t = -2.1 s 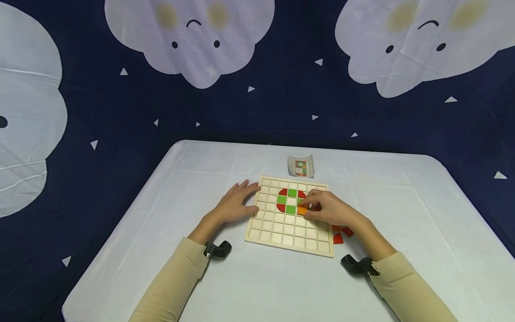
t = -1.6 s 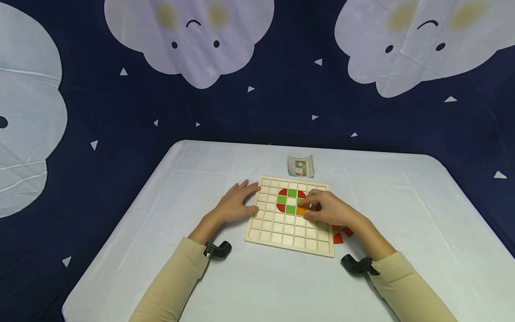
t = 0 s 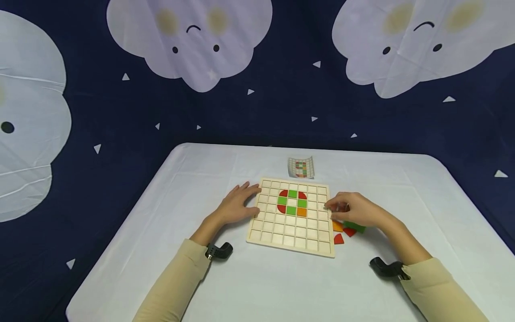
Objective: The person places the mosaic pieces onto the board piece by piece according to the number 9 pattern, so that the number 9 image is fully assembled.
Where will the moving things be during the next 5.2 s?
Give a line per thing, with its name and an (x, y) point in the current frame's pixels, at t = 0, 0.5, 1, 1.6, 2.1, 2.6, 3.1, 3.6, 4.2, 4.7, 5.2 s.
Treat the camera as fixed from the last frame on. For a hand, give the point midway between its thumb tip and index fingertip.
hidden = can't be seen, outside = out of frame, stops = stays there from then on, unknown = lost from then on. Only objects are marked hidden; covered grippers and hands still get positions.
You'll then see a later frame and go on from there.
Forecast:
green square tile: (350, 224) (347, 221) (347, 219) (345, 219) (344, 218) (344, 218) (340, 216) (329, 212) (319, 212) (312, 214) (309, 217)
right hand: (329, 214) (344, 222) (346, 220) (345, 220) (343, 220) (343, 220) (338, 217) (328, 213) (318, 213) (311, 216) (307, 219)

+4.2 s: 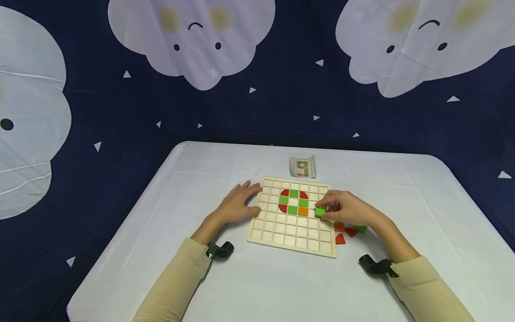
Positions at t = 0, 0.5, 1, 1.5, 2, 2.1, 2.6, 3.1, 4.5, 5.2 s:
green square tile: (320, 212) (314, 214) (310, 217) (307, 220) (303, 221) stops
right hand: (319, 212) (313, 216) (309, 218) (305, 221) (303, 223) (302, 223) (300, 223) (302, 222) (336, 217) (347, 220)

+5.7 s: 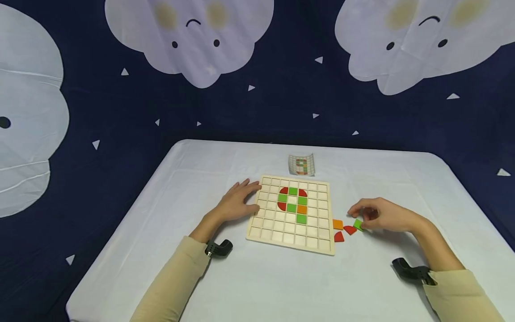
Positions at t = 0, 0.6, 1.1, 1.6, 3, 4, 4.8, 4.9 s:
green square tile: (358, 224) (357, 223) (355, 221) (355, 221) (343, 215) (326, 217) (314, 218) (313, 218)
right hand: (355, 222) (358, 224) (355, 223) (355, 224) (344, 217) (326, 219) (314, 220) (313, 220)

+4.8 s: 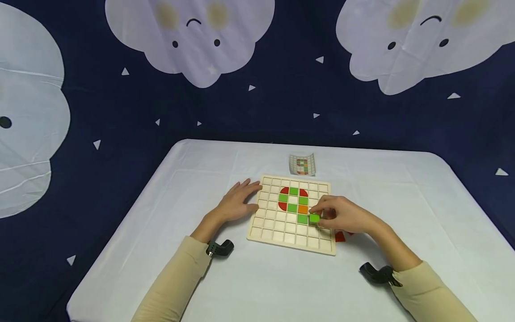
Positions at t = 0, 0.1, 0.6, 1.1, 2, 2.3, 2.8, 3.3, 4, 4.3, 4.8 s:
green square tile: (315, 218) (314, 218) (306, 220) (304, 227) stops
right hand: (315, 220) (314, 220) (306, 223) (303, 229) (302, 231) (302, 232) (306, 225) (321, 213) (340, 217) (343, 219) (349, 217)

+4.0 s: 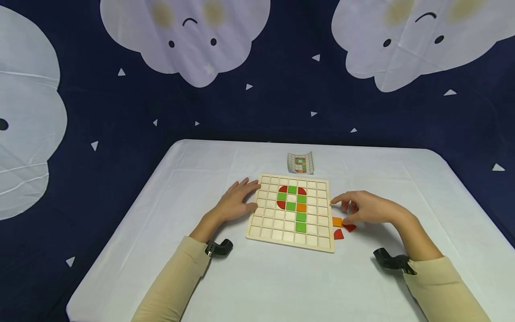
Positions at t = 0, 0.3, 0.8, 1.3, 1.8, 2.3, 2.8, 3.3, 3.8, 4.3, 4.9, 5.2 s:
red quarter-circle tile: (349, 228) (350, 227) (350, 220) (350, 220) (347, 221) (346, 218) (339, 215) (327, 214) (319, 217) (314, 220) (307, 227) (305, 230)
right hand: (338, 214) (341, 217) (347, 215) (353, 216) (348, 221) (347, 220) (340, 216) (326, 217) (320, 219) (315, 223) (307, 230) (304, 232)

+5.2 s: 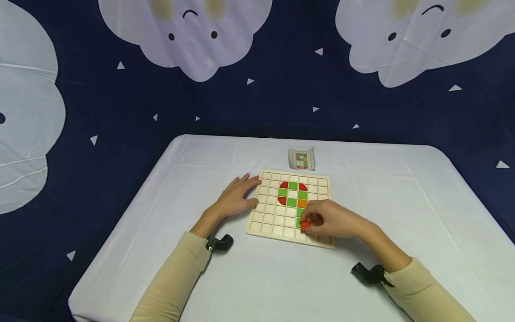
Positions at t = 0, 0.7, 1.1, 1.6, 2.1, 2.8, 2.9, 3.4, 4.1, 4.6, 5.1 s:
right hand: (305, 228) (301, 233) (299, 235) (299, 235) (300, 235) (314, 220) (316, 218) (331, 214) (340, 215) stops

